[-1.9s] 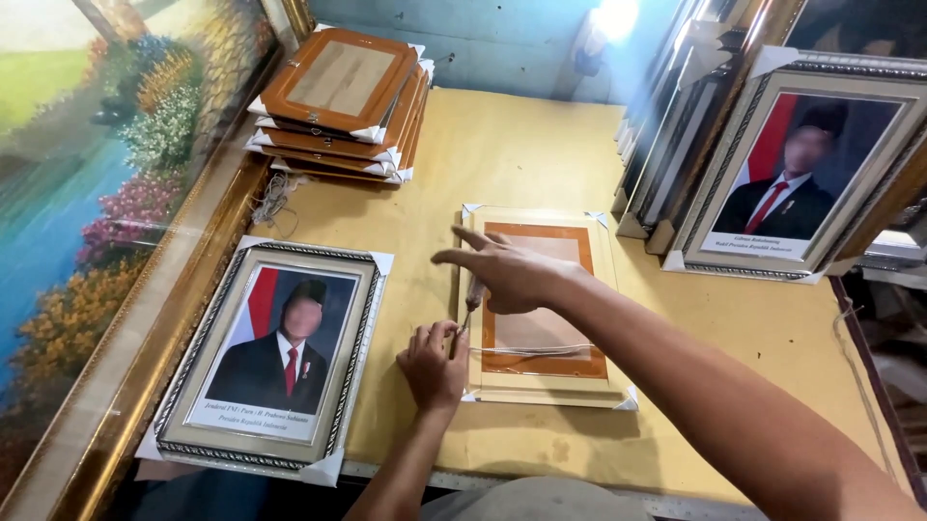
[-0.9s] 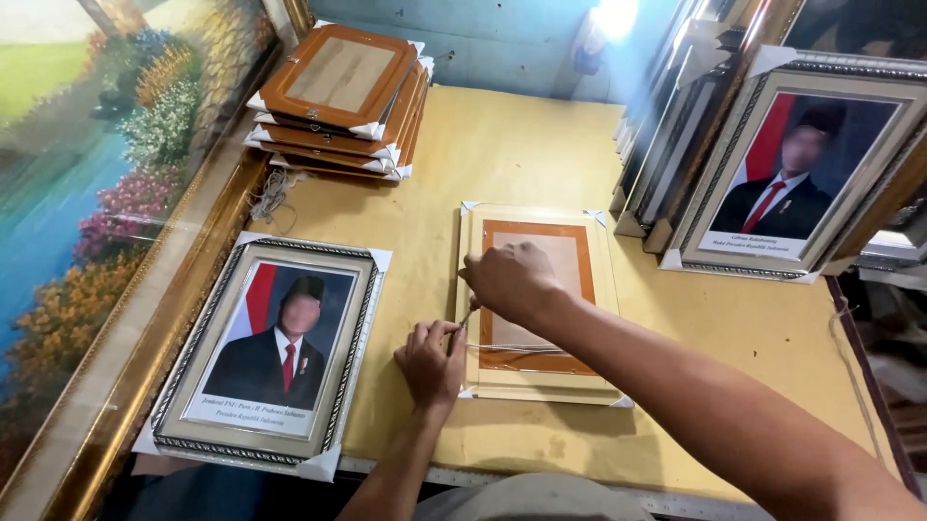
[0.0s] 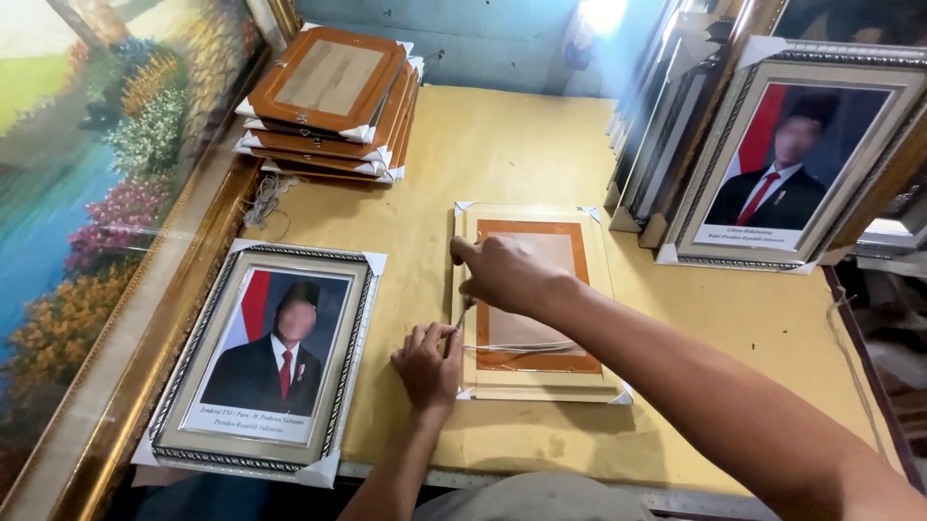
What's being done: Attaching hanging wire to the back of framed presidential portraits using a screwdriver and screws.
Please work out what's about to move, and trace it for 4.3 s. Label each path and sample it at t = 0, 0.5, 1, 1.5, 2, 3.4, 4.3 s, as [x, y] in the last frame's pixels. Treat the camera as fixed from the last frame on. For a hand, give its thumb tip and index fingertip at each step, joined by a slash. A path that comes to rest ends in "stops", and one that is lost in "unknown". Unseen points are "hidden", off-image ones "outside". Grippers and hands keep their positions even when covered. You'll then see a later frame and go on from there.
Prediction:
screwdriver with red collar: [468, 301] [465, 308] [463, 305] [465, 302] [473, 296] [464, 296] [499, 308]
right hand: [464, 291]/[466, 263] [448, 298]/[465, 248] [460, 286]/[459, 296] [463, 309]/[452, 253] [462, 264]/[482, 257] [455, 320]/[432, 232] [523, 306]/[520, 289]

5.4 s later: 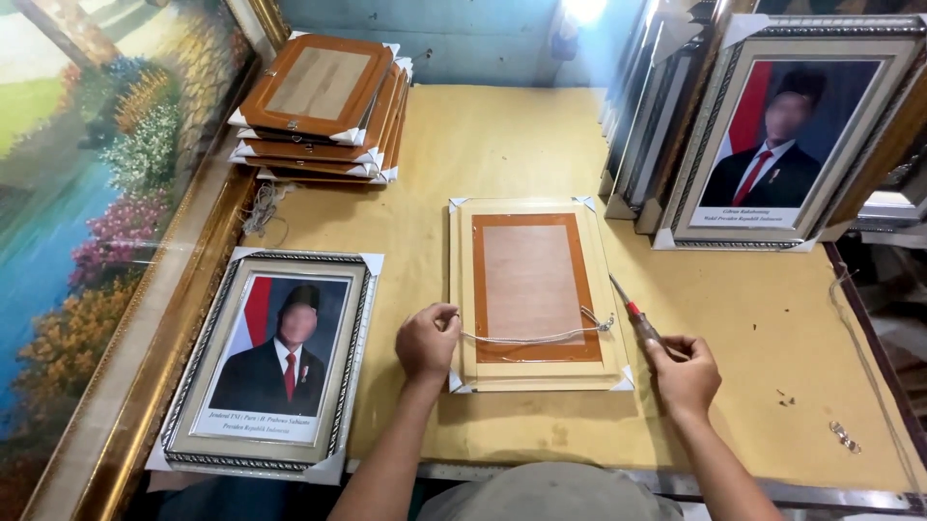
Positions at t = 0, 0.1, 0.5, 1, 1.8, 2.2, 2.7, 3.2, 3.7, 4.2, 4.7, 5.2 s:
white hanging cord: [529, 339] [529, 338] [529, 348] [533, 344] [529, 340] [529, 340] [529, 340] [529, 340] [529, 340] [529, 340] [505, 340] [497, 341]
left hand: [452, 319]/[454, 311] [451, 320]/[451, 309] [456, 315]/[452, 319] [466, 314]/[455, 341] [608, 367]/[606, 378] [757, 396]/[750, 400] [814, 403]/[801, 401] [792, 396]/[781, 398] [707, 389]/[700, 389] [591, 366]/[593, 365] [610, 331]/[613, 336] [600, 336]/[602, 344]
right hand: [652, 340]/[673, 339] [647, 347]/[666, 342] [647, 347]/[655, 340] [609, 321]/[616, 303] [613, 377]/[613, 366] [802, 404]/[797, 405] [911, 432]/[902, 429] [870, 394]/[847, 391] [756, 369]/[747, 361] [626, 314]/[626, 315] [615, 336]/[604, 338] [612, 337]/[617, 351]

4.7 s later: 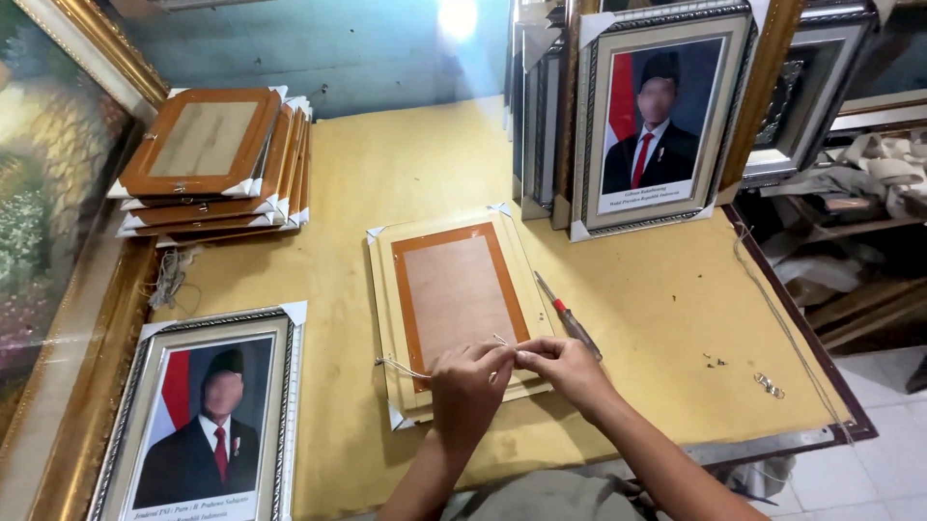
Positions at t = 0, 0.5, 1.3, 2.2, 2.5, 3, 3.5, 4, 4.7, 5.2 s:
white hanging cord: [435, 370] [427, 373] [438, 373] [497, 354] [504, 349] [493, 345] stops
left hand: [509, 352]/[512, 357] [503, 358]/[505, 366] [509, 372]/[507, 368] [512, 355]/[513, 350] [503, 354]/[505, 351] [494, 345]/[492, 345] [500, 345]/[500, 347] [509, 346]/[502, 342] [506, 345]/[499, 333] [508, 347]/[502, 345]
right hand: [518, 354]/[511, 358] [516, 356]/[524, 369] [514, 360]/[511, 363] [530, 345]/[526, 335] [539, 338]/[541, 320] [515, 342]/[518, 325] [511, 348]/[512, 322] [515, 341]/[528, 321] [515, 337]/[527, 321] [518, 335]/[522, 327]

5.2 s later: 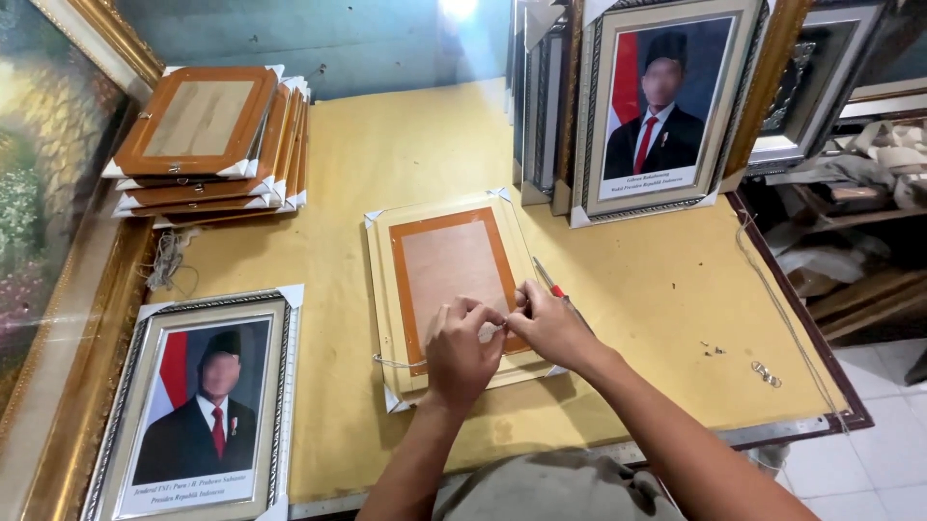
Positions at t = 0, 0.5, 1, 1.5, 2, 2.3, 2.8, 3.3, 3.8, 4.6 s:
white hanging cord: [494, 329] [488, 322] [479, 323] [475, 317] [481, 322] [479, 321] [487, 315] [468, 304] [446, 320] [415, 319]
small metal ring hanger: hidden hidden hidden hidden hidden hidden hidden hidden [500, 334] [481, 335]
left hand: [504, 330]/[497, 328] [500, 324]/[492, 322] [492, 323]/[485, 320] [478, 322]/[473, 321] [496, 322]/[491, 314] [491, 326]/[481, 319] [479, 313]/[470, 334] [462, 294]/[469, 315] [402, 251]/[420, 253] [477, 340]/[473, 335]
right hand: [514, 318]/[519, 311] [501, 313]/[516, 294] [497, 320]/[508, 294] [560, 279]/[557, 272] [504, 326]/[481, 301] [501, 322]/[491, 311] [532, 308]/[540, 296] [512, 328]/[506, 317] [509, 332]/[501, 320] [485, 331]/[482, 332]

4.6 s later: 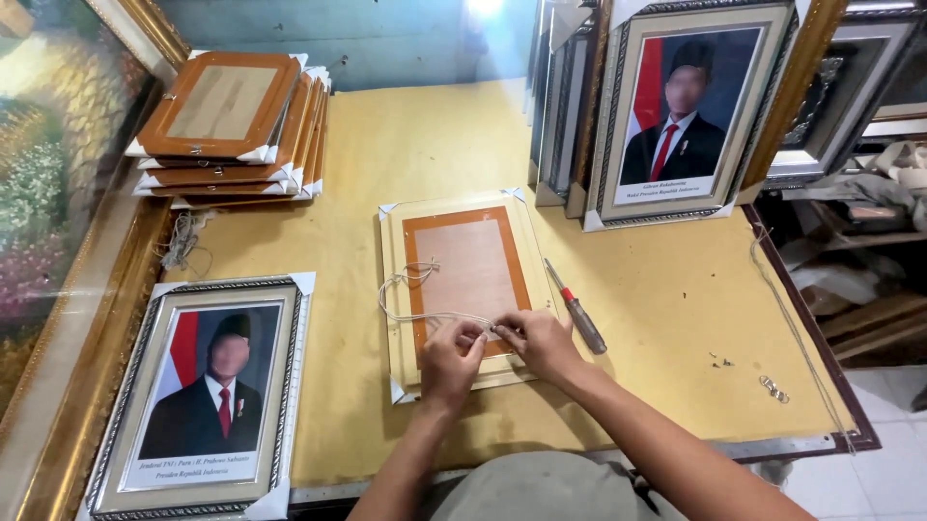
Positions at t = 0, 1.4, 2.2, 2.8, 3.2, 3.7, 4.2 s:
white hanging cord: [427, 313] [428, 305] [485, 288] [469, 299] [460, 291] stops
small metal ring hanger: [491, 333] [511, 336] stops
left hand: [487, 337]/[484, 332] [503, 321]/[503, 322] [430, 311]/[428, 310] [442, 301]/[438, 296] [497, 313]/[504, 306] [502, 307]/[506, 300] [507, 305]/[509, 305]
right hand: [496, 329]/[492, 330] [512, 313]/[506, 312] [566, 254]/[584, 256] [573, 263]/[589, 256] [508, 312]/[519, 282] [510, 305]/[520, 271] [513, 306]/[535, 292]

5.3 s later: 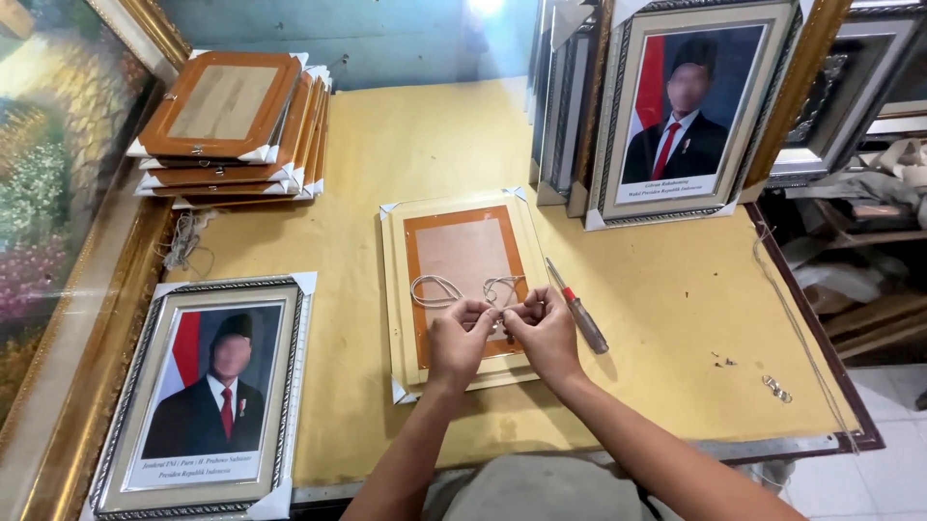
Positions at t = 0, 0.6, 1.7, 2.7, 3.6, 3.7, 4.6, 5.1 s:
small metal ring hanger: [512, 341] [512, 341] [512, 341] [485, 343] hidden hidden [496, 311] [496, 315]
left hand: [495, 312]/[494, 309] [493, 327]/[485, 307] [494, 323]/[491, 309] [466, 337]/[476, 332] [483, 328]/[485, 335] [490, 336]/[483, 332] [495, 307]/[496, 307] [498, 309]/[501, 309]
right hand: [506, 316]/[526, 307] [500, 325]/[508, 306] [505, 320]/[504, 305] [504, 333]/[502, 326] [513, 330]/[509, 325] [514, 327]/[509, 321] [512, 314]/[501, 299] [511, 314]/[499, 298]

